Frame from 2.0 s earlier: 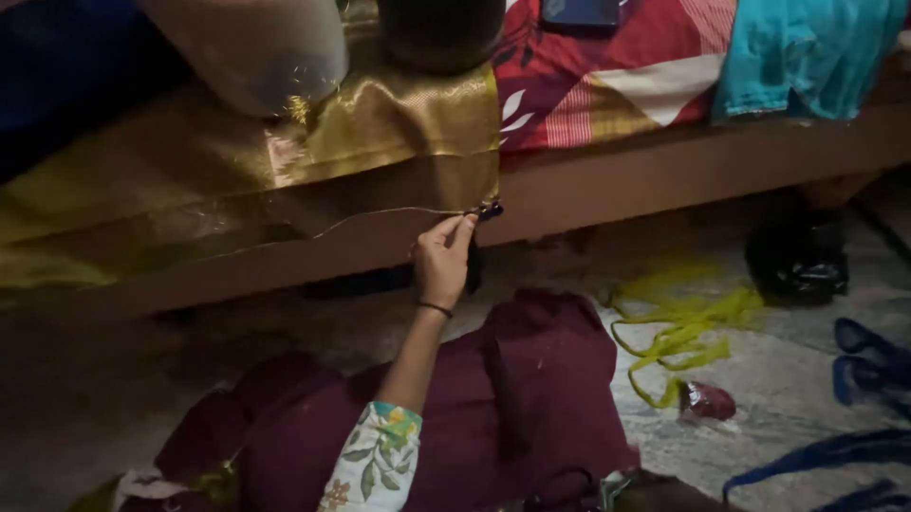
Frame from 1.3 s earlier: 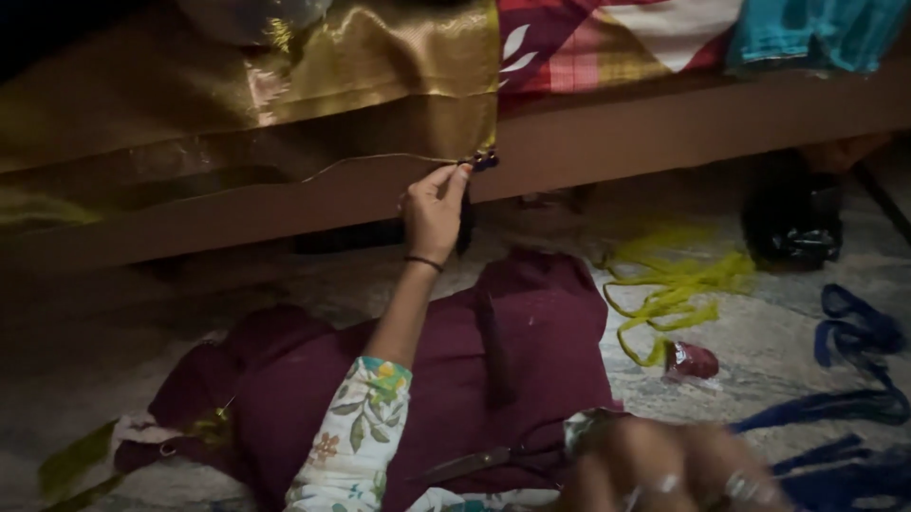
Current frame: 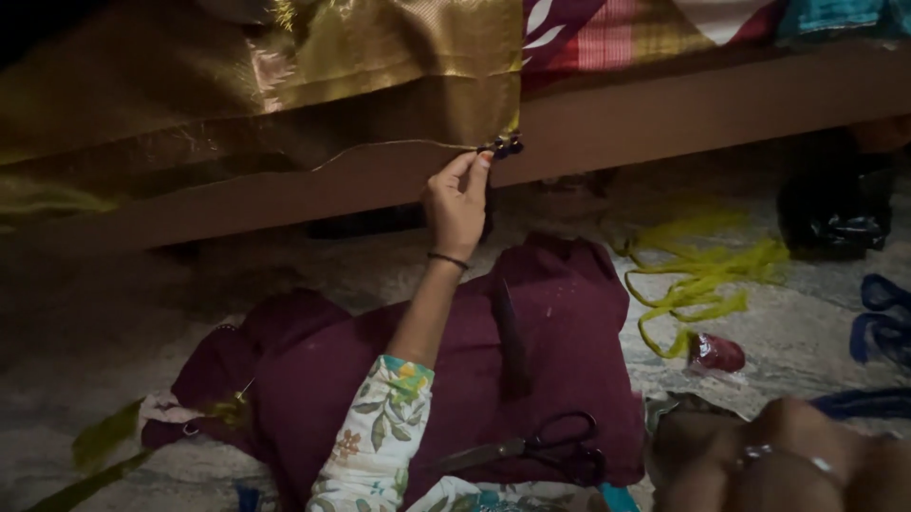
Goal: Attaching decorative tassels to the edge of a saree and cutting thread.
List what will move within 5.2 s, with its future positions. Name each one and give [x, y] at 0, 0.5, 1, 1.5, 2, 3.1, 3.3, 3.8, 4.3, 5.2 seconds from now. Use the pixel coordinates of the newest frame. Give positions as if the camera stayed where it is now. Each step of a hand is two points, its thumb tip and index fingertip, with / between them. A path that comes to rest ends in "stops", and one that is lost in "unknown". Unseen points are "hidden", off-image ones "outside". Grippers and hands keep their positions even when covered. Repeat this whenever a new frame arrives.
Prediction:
left hand: [483, 153]/[486, 151] [490, 163]/[501, 164] [492, 158]/[497, 156] [495, 171]/[493, 175] [482, 171]/[481, 170] [475, 175]/[471, 166] [473, 171]/[470, 165] [481, 168]/[484, 167] [470, 178]/[470, 166] [490, 159]/[467, 151]
right hand: [579, 305]/[571, 302] [508, 163]/[507, 155] [529, 103]/[513, 118] [438, 152]/[459, 137] [442, 145]/[449, 136] [447, 144]/[462, 137] [466, 163]/[466, 148] [506, 169]/[499, 164] [446, 146]/[471, 137] [484, 169]/[471, 151]

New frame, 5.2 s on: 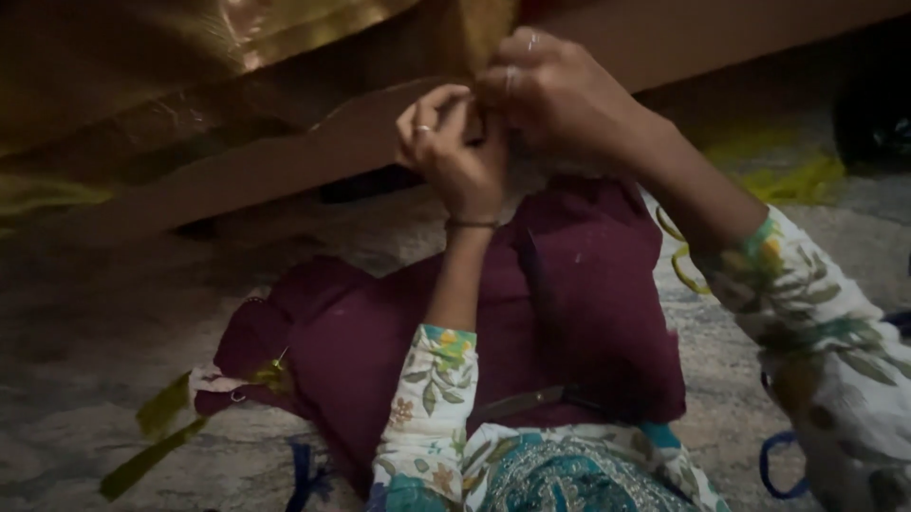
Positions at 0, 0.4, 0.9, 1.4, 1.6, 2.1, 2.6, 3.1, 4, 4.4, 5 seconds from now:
dark blue thread bundle with needle: [510, 178] [502, 161] [498, 170] [514, 150] [515, 159] [531, 159] [519, 154] [521, 151] [518, 164] [531, 165] [516, 148]
gold silk saree: [256, 64] [256, 65] [254, 70] [268, 61] [260, 50] [270, 36] [261, 46] [261, 49] [271, 53] [279, 50] [271, 46]
left hand: [500, 99]/[475, 93] [485, 95]/[490, 103] [497, 106]/[489, 106] [495, 95]/[496, 86] [509, 87]/[512, 89] [522, 103]/[514, 94] [495, 92]/[496, 92] [519, 96]/[523, 92] [504, 98]/[497, 97] [507, 98]/[497, 93] [500, 92]/[499, 91]
right hand: [496, 110]/[479, 91] [511, 75]/[519, 75] [506, 88]/[500, 94] [530, 90]/[521, 93] [520, 109]/[523, 106] [532, 102]/[522, 77] [538, 102]/[536, 104] [545, 101]/[543, 99] [528, 94]/[527, 72] [526, 81]/[522, 80] [535, 96]/[532, 97]

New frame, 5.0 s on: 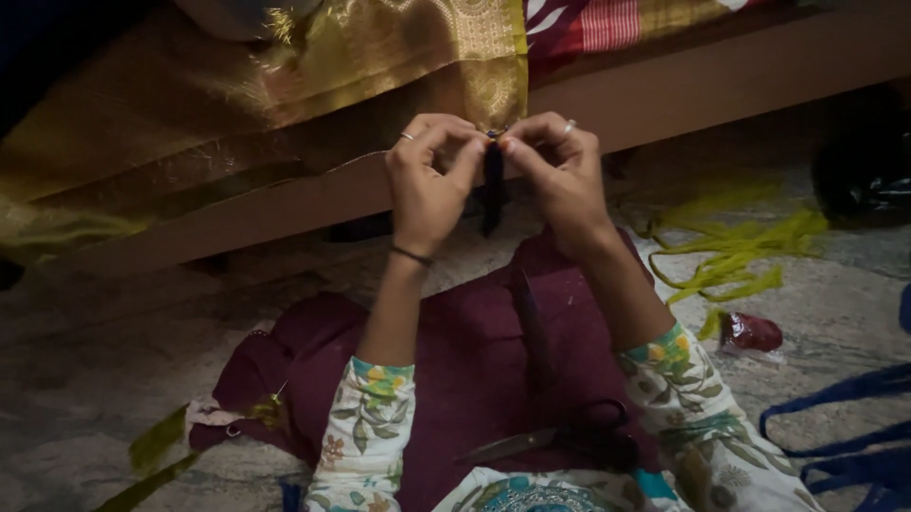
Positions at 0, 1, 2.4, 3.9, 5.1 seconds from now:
black-handled scissors: [552, 437] [552, 437] [576, 270] [586, 225] [573, 162]
dark blue thread bundle with needle: [492, 188] [496, 186] [486, 198] [469, 186] [468, 213]
gold silk saree: [273, 102] [268, 113] [261, 116] [245, 126] [251, 114]
left hand: [477, 139]/[477, 138] [483, 108]/[496, 135] [441, 142]/[451, 153] [461, 139]/[471, 139] [456, 162]/[472, 171]
right hand: [508, 143]/[505, 143] [520, 123]/[521, 124] [595, 308]/[603, 314] [610, 261]/[627, 269] [614, 214]/[632, 161]

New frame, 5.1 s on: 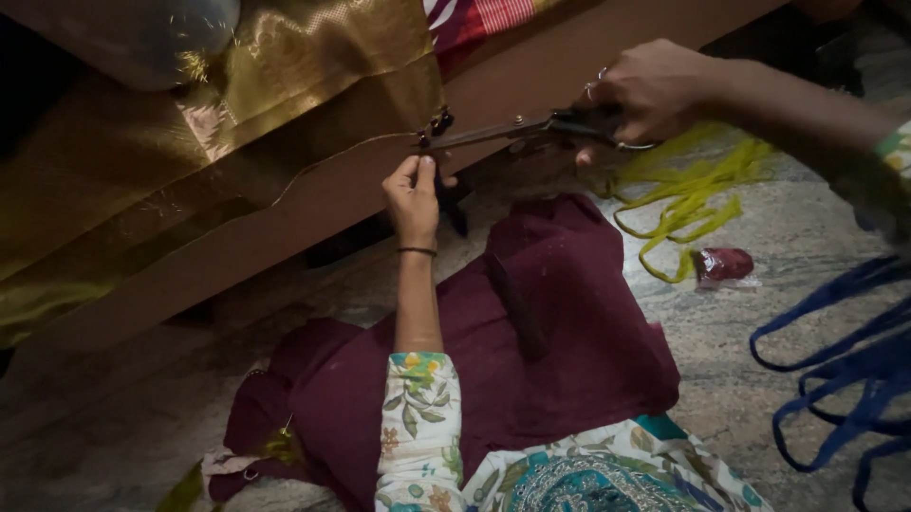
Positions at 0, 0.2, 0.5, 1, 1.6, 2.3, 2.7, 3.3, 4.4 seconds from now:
black-handled scissors: [544, 127] [542, 127] [544, 132] [635, 168] [583, 389] stops
dark blue thread bundle with needle: [450, 202] [446, 209] [447, 203] [455, 203] [458, 224] [431, 324] stops
left hand: [427, 155]/[443, 162] [426, 155]/[444, 157] [425, 155]/[440, 151] [427, 162]/[438, 161] [427, 188]/[449, 184] [393, 229]/[398, 230] [400, 185]/[390, 182] [390, 126]/[410, 118] [426, 123]/[431, 122]
right hand: [591, 172]/[596, 119] [589, 173]/[604, 120] [593, 176]/[617, 127] [636, 197]/[639, 187] [485, 279]/[488, 215] [476, 491]/[454, 483] [500, 258]/[470, 249] [461, 88]/[455, 91] [449, 100]/[449, 106]

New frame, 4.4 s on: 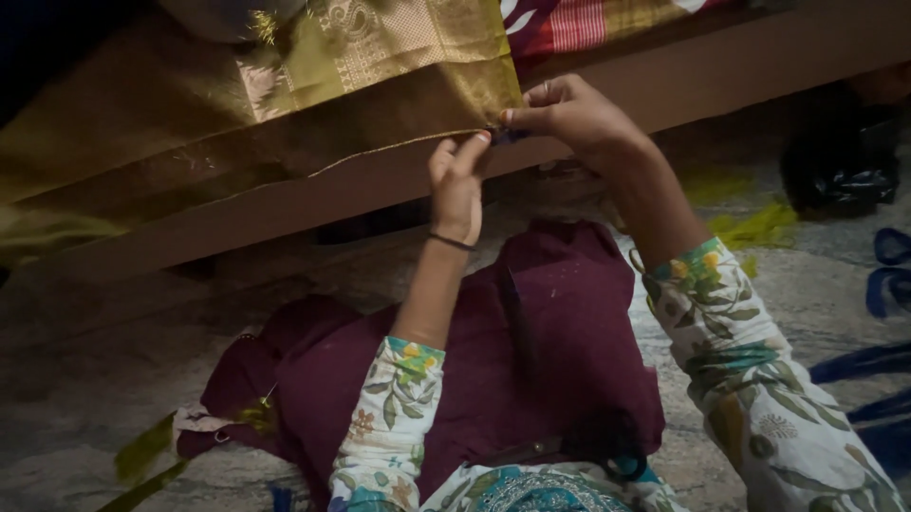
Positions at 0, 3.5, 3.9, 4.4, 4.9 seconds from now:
gold silk saree: [268, 114] [291, 81] [320, 176] stops
left hand: [479, 135]/[483, 134] [447, 141]/[461, 147] [434, 222]/[436, 204] [287, 426]/[291, 414] [298, 406]/[292, 396]

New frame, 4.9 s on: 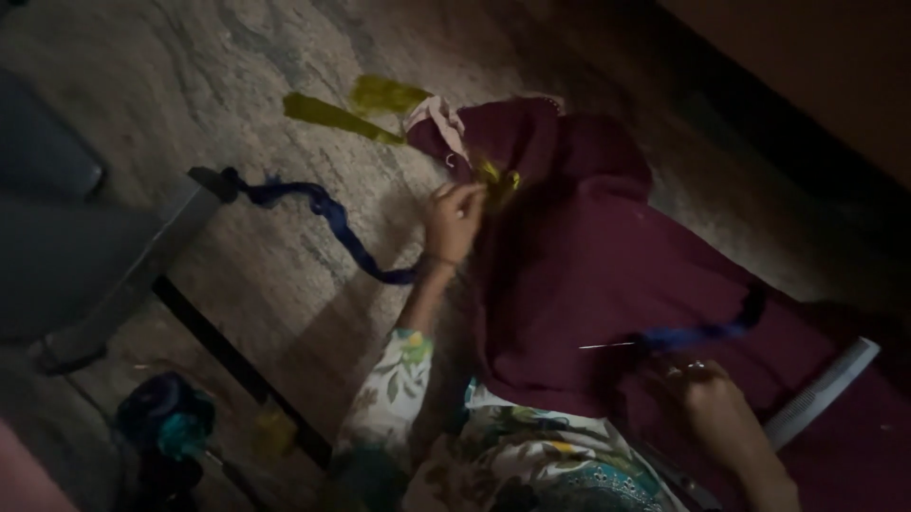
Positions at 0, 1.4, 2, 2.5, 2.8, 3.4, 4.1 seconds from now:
yellow-green thread bundle with needle: [495, 182] [748, 307] outside outside outside outside outside
dark comb: [821, 394] [821, 394] [821, 394] [821, 394] [746, 380] [665, 365] outside
left hand: [474, 196]/[476, 185] [571, 238]/[572, 232] [634, 312]/[651, 302] [825, 355]/[860, 321] [878, 385]/[908, 374] outside outside
right hand: [676, 393]/[669, 379] [623, 248]/[630, 221] outside outside outside [716, 327]/[736, 320] outside

